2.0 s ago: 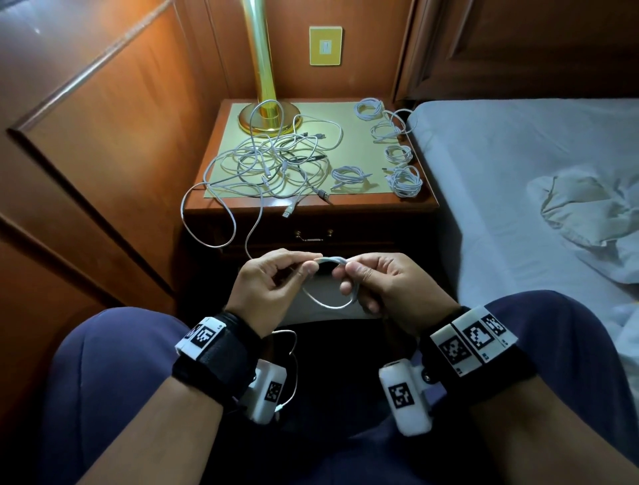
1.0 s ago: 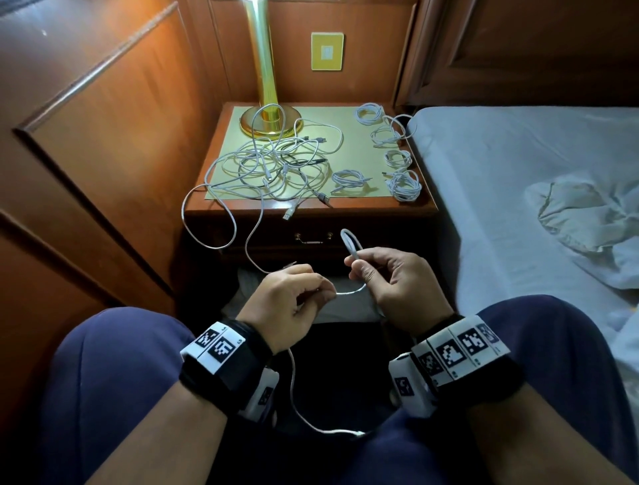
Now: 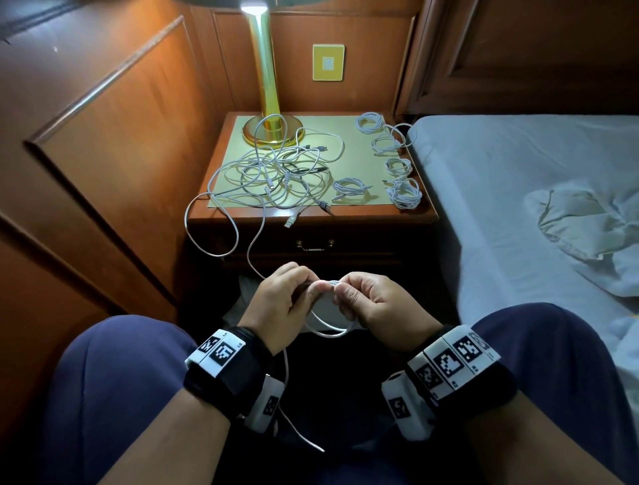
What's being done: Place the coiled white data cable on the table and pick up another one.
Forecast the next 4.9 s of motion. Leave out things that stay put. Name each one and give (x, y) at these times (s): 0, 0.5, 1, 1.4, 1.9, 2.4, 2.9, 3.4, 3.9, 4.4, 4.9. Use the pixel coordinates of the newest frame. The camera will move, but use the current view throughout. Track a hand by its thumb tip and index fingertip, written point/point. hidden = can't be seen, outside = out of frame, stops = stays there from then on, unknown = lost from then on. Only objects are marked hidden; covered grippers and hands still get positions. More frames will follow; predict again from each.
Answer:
white data cable: (329, 310) (390, 241) (343, 278) (340, 302) (331, 291) (337, 284) (355, 262) (338, 269) (331, 273) (339, 272) (336, 251)
left hand: (323, 282)/(318, 290) (275, 260)/(274, 262) (343, 302)/(339, 300) (313, 271)/(323, 266) (307, 261)/(325, 267) (331, 282)/(329, 299) (315, 267)/(323, 263) (317, 272)/(325, 269) (320, 277)/(333, 258) (336, 296)/(334, 254) (323, 275)/(321, 272)
right hand: (336, 284)/(337, 304) (426, 229)/(413, 239) (350, 276)/(352, 295) (339, 281)/(346, 301) (345, 269)/(350, 289) (343, 266)/(346, 281) (367, 251)/(367, 264) (362, 251)/(360, 276) (354, 255)/(347, 273) (361, 252)/(353, 266) (362, 253)/(355, 260)

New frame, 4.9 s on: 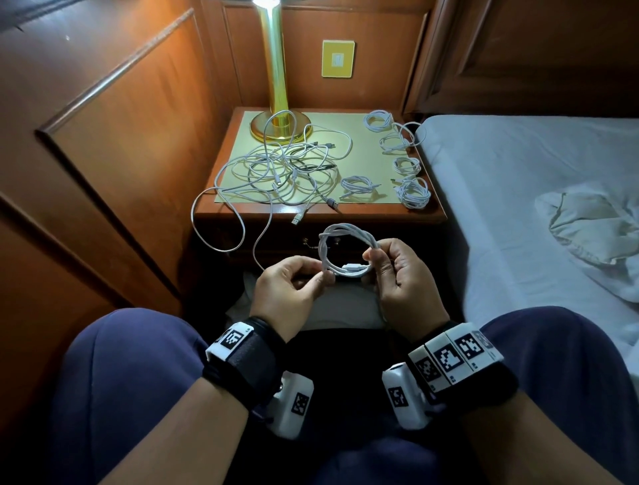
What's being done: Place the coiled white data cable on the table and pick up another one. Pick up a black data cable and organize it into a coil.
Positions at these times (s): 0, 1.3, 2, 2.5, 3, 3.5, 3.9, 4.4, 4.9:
white data cable: (346, 249) (343, 256) (376, 175) (381, 145) (365, 158) stops
black data cable: (313, 177) (313, 177) (313, 177) (313, 177) (313, 177) (313, 177) (313, 175) (333, 157) (317, 182)
small coiled white cable: (358, 185) (358, 185) (358, 185) (359, 173) (369, 171) (362, 169) stops
left hand: (331, 273)/(329, 270) (327, 265)/(326, 247) (319, 195)/(321, 196) (365, 187)/(357, 177) (359, 189)/(364, 171) (316, 184)/(312, 182) (309, 203)/(305, 201) (298, 185)/(296, 195) (295, 183)/(293, 190)
right hand: (372, 251)/(365, 259) (375, 246)/(360, 256) (393, 184)/(395, 184) (390, 151)/(388, 155) (374, 166)/(372, 166) (339, 160)/(343, 166) (318, 201)/(324, 201) (358, 120)/(351, 131) (338, 205)/(338, 205)

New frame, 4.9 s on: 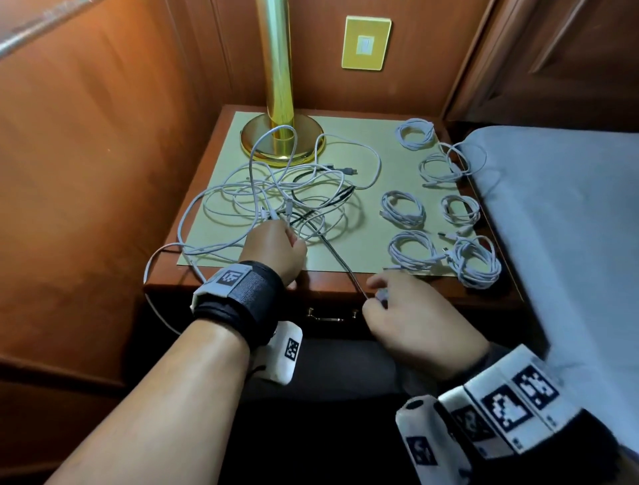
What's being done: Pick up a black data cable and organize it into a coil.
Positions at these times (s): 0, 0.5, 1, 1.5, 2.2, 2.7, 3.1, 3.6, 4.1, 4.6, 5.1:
black data cable: (329, 225) (335, 213) (349, 232) (356, 237) (356, 226) (372, 264) (343, 262) (342, 241) (335, 247) (385, 186) (428, 213)
left hand: (299, 240)/(296, 250) (304, 243)/(295, 238) (303, 242)/(299, 241) (330, 259)/(335, 256) (345, 264)/(362, 242) (338, 243)/(330, 235) (338, 266)/(333, 257) (315, 266)/(315, 242) (311, 267)/(316, 231) (319, 258)/(310, 222) (334, 213)/(358, 218)
right hand: (366, 298)/(364, 290) (375, 222)/(393, 266) (362, 261)/(370, 263) (355, 290)/(357, 266) (358, 299)/(375, 308) (428, 230)/(485, 275) (412, 306)/(421, 310) (328, 264)/(357, 276) (345, 234)/(341, 239) (445, 114)/(438, 169) (616, 121)/(548, 231)

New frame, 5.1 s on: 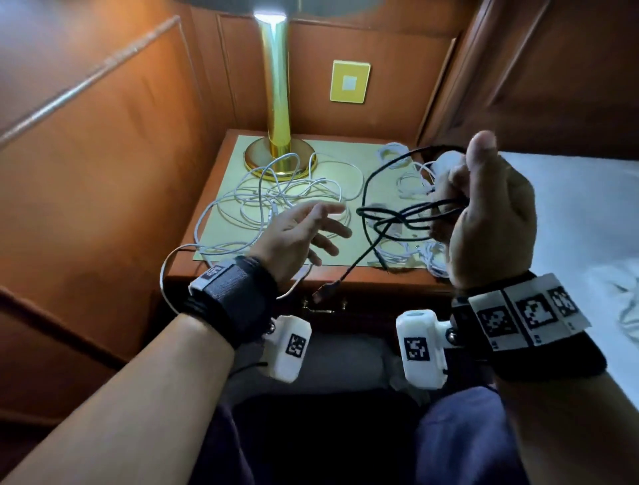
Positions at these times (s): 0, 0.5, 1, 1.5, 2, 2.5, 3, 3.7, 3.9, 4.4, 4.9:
black data cable: (399, 212) (394, 429) (349, 478) (364, 398) (396, 338) (380, 427) (367, 444) (378, 451) (375, 439) (378, 407) (419, 363)
left hand: (327, 208)/(344, 213) (355, 407)/(367, 377) (322, 409)/(330, 406) (332, 403)/(328, 421) (310, 389)/(330, 383) (369, 432)/(368, 389) (351, 404)/(362, 412) (369, 420)/(355, 440) (365, 406)/(358, 426) (336, 386)/(347, 393) (356, 416)/(349, 416)
right hand: (487, 141)/(460, 206) (479, 343)/(469, 405) (364, 478)/(343, 455) (475, 402)/(485, 433) (485, 360)/(455, 373) (405, 442)/(409, 479) (396, 462)/(376, 446) (376, 412)/(379, 410) (375, 407)/(368, 396) (419, 389)/(402, 413) (444, 380)/(428, 391)

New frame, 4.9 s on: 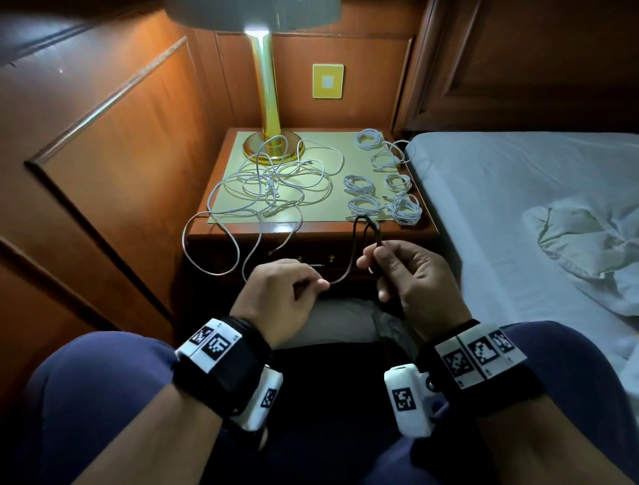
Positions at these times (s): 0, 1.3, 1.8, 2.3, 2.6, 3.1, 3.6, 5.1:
black data cable: (363, 243) (369, 248) (346, 304) (349, 294) (344, 285) (341, 280) (355, 278) (348, 293)
left hand: (326, 283)/(322, 286) (326, 285)/(321, 291) (326, 267)/(324, 270) (321, 265)/(335, 276) (336, 290)/(345, 288) (336, 283)/(331, 276) (345, 274)/(353, 266) (338, 279)/(330, 287)
right hand: (378, 250)/(368, 257) (387, 244)/(377, 256) (353, 266)/(353, 299) (359, 259)/(360, 294) (354, 255)/(357, 287) (355, 255)/(356, 281) (368, 249)/(368, 276) (353, 270)/(356, 289)

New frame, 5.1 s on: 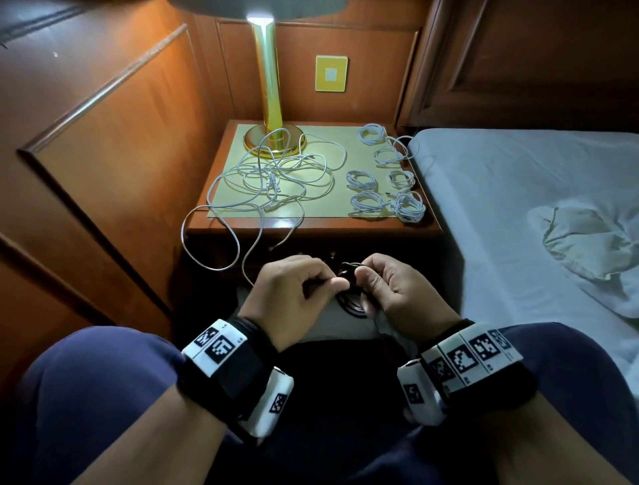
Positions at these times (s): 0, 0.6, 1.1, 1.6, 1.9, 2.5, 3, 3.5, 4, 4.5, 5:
black data cable: (352, 291) (343, 294) (341, 286) (363, 259) (352, 266) (361, 260) (354, 263) (347, 261) (349, 265) (345, 267) (366, 206)
left hand: (342, 277)/(334, 285) (328, 272)/(338, 277) (346, 275)/(348, 265) (308, 274)/(309, 270) (346, 271)/(332, 273) (329, 273)/(339, 285) (325, 265)/(339, 262) (328, 263)/(327, 247) (332, 263)/(333, 246) (327, 256)/(326, 245) (306, 206)/(309, 205)
right hand: (357, 268)/(360, 287) (358, 260)/(365, 292) (348, 259)/(347, 282) (375, 243)/(375, 264) (365, 250)/(362, 269) (378, 234)/(374, 254) (370, 243)/(362, 269) (360, 245)/(363, 257) (367, 243)/(354, 261) (361, 259)/(357, 267) (378, 200)/(379, 206)

